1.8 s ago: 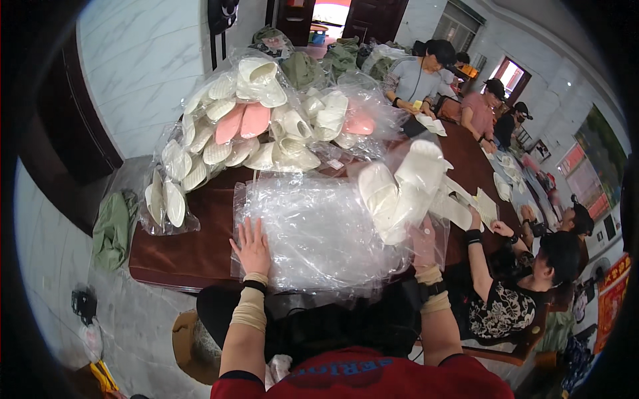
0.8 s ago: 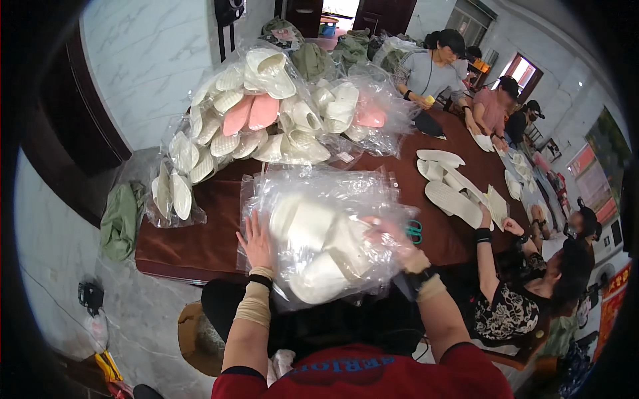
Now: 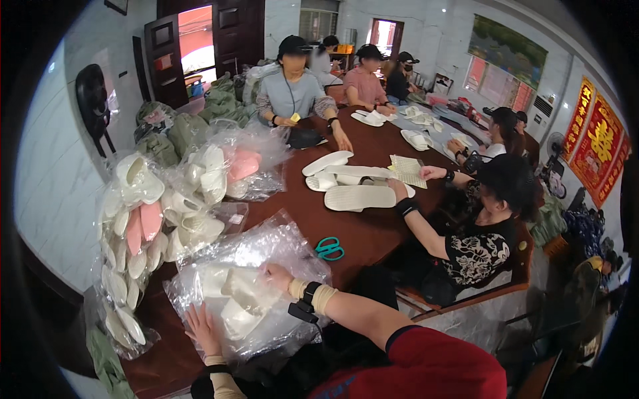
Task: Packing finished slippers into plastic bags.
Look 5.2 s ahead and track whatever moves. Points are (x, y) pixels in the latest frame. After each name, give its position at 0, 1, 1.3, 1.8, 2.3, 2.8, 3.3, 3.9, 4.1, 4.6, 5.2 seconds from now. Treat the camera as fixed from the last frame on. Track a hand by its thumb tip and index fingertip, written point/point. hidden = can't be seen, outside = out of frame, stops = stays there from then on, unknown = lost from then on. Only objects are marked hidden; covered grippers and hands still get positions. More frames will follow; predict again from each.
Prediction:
pair of white slippers: (236, 297) (315, 175) (290, 208) stops
pair of white slippers: (124, 326) (124, 326) (124, 326) (124, 326) (118, 332) (199, 289) (229, 289) (228, 291) (225, 289) (236, 290) (238, 286)
clear plastic bag: (126, 330) (126, 330) (126, 330) (126, 330) (104, 323) (203, 278) (232, 280) (234, 288) (232, 287) (236, 294) (236, 295)
left hand: (207, 316)/(201, 305) (216, 314)/(209, 301) (207, 322)/(198, 309) (187, 320)/(168, 310) (124, 346)/(113, 345) (152, 318)/(150, 311) (211, 324)/(183, 330) (214, 331)/(197, 324) (208, 327)/(197, 324) (214, 327)/(207, 327) (213, 329)/(206, 326)
right hand: (256, 275)/(254, 272) (338, 171)/(342, 162) (277, 207)/(279, 189) (252, 308)/(234, 294) (254, 306)/(236, 292) (254, 304)/(239, 290) (262, 297)/(251, 284) (271, 272)/(259, 271) (270, 276)/(259, 267) (275, 269)/(266, 263) (256, 262)/(260, 263)

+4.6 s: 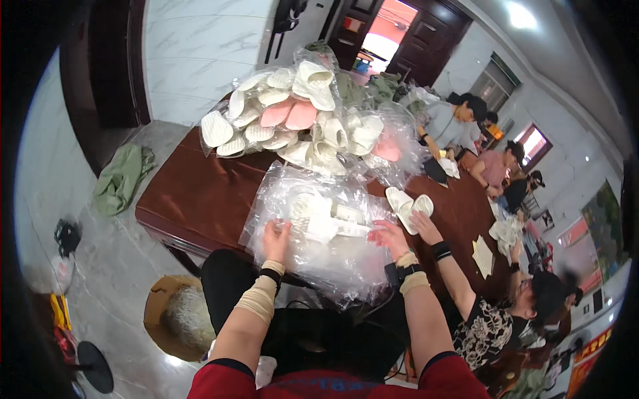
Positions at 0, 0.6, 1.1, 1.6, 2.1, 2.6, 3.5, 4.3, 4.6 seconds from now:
left hand: (290, 223)/(281, 219) (288, 224)/(281, 218) (288, 223)/(282, 217) (295, 216)/(282, 199) (293, 229)/(283, 215) (282, 229)/(274, 214) (302, 210)/(305, 191) (298, 221)/(302, 201) (297, 220)/(298, 200)
right hand: (379, 227)/(374, 219) (367, 212)/(366, 217) (353, 223)/(358, 221) (354, 231)/(355, 225) (356, 231)/(356, 226) (360, 232)/(361, 223) (365, 235)/(367, 227) stops

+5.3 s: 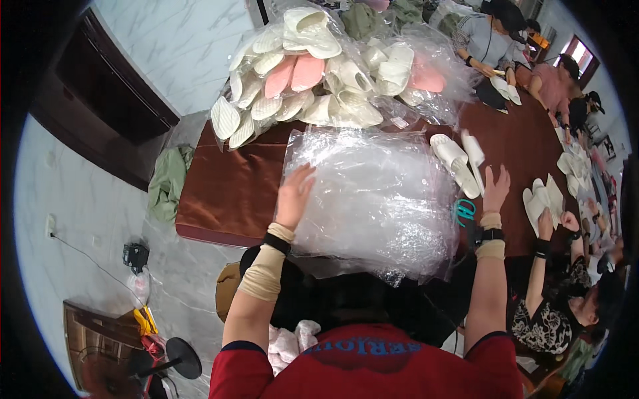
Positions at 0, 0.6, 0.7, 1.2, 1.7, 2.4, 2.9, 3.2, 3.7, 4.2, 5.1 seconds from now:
white slipper: hidden hidden hidden (390, 68) (390, 68) (405, 119) (341, 207) (346, 207) (348, 208) (345, 208) (359, 210)
white slipper: hidden hidden hidden (369, 57) (369, 57) (391, 106) (329, 166) (339, 164) (339, 167) (337, 169) (354, 167)
clear plastic bag: hidden hidden hidden (387, 64) (387, 64) (406, 102) (359, 192) (361, 188) (360, 194) (355, 193) (357, 198)
left hand: (309, 182)/(308, 167) (289, 192)/(295, 185) (322, 201)/(324, 194) (339, 198)/(337, 176) (337, 198)/(334, 175) (336, 199)/(334, 178) (332, 207)/(330, 185) (338, 206)/(335, 181) (339, 205)/(332, 180) (337, 207)/(332, 187) (324, 195)/(318, 175)
right hand: (485, 167)/(489, 163) (302, 289)/(304, 276) (305, 288)/(309, 278) (404, 196)/(402, 195) (404, 79)/(400, 60) (427, 76)/(427, 71) (427, 176)/(423, 178) (384, 174)/(387, 169) (395, 184)/(393, 173) (369, 192)/(377, 168) (389, 201)/(390, 185)

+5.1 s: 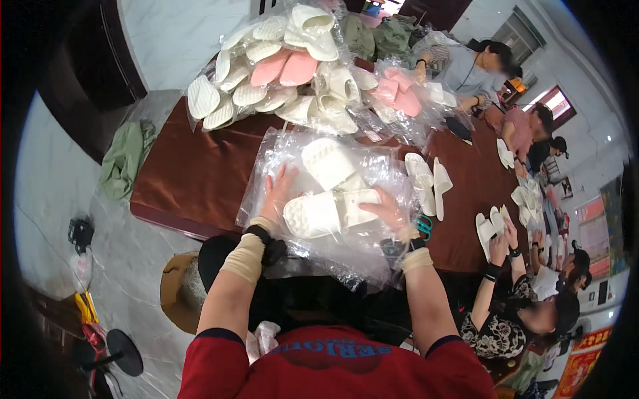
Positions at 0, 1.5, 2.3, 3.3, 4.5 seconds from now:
white slipper: (330, 211) (387, 221) (403, 164) stops
white slipper: (334, 170) (377, 192) (438, 164) stops
stack of clear plastic bags: (327, 209) (327, 209) (327, 209) (332, 207) (450, 62)
clear plastic bag: (334, 199) (356, 210) (356, 210) hidden hidden
left hand: (300, 192)/(298, 171) (311, 200)/(304, 172) (306, 194)/(295, 167) (291, 197)/(287, 179) (301, 189)/(299, 180)
right hand: (362, 208)/(364, 193) (424, 205)/(424, 204) (382, 242)/(391, 230) (385, 221)/(380, 218) (463, 85)/(464, 83)

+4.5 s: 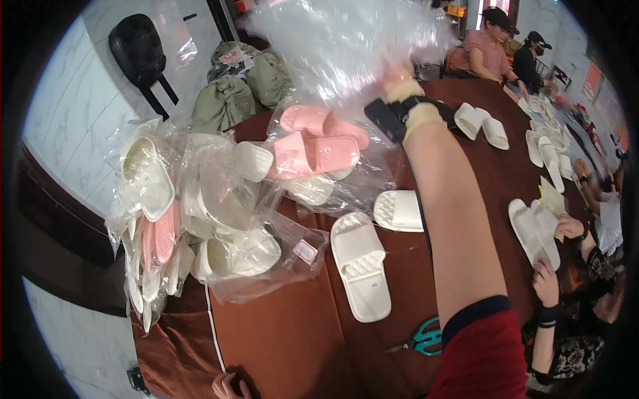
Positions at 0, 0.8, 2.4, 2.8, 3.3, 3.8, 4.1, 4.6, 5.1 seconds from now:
pair of white slippers: hidden hidden (277, 333) (280, 352) (280, 356) (289, 345) (288, 344) (438, 252) (493, 200)
stack of clear plastic bags: (344, 42) (373, 94) stops
clear plastic bag: hidden hidden (300, 315) (302, 334) (295, 341) (299, 339) (296, 338) (302, 337) (297, 343)
left hand: (242, 371)/(233, 365) (173, 339)/(152, 327) (226, 376)/(201, 363) (225, 372)/(221, 367) (238, 384)/(212, 369) stops
right hand: (384, 61)/(386, 56) (445, 143)/(441, 137) (340, 358)/(337, 352) (326, 385)/(328, 373) (312, 390)/(313, 378) (293, 345)/(301, 333) (299, 344)/(304, 334) (493, 234)/(492, 224) (423, 227)/(420, 212)

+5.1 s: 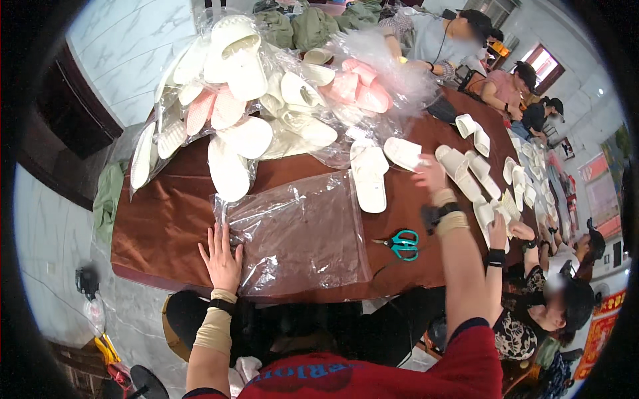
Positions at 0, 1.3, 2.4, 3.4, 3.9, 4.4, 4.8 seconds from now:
white slipper: (368, 176) (368, 176) (368, 176) (368, 176) (291, 245) (294, 271) (303, 268)
white slipper: (408, 156) (408, 156) (297, 211) (286, 221) (286, 221) (287, 231) (295, 225)
teal-handled scissors: (400, 244) (400, 244) (310, 251) (357, 250) (340, 312) (340, 312) (371, 245)
left hand: (241, 245)/(226, 223) (242, 248)/(230, 226) (283, 216)/(282, 217) (147, 217)/(153, 210) (161, 325)/(153, 320) (270, 263)/(269, 241) (290, 249)/(295, 250)
right hand: (419, 165)/(419, 157) (399, 229)/(400, 216) (334, 252)/(337, 221) (374, 229)/(386, 220) (305, 242)/(304, 230) (319, 249)/(302, 235) (382, 226)/(384, 218)

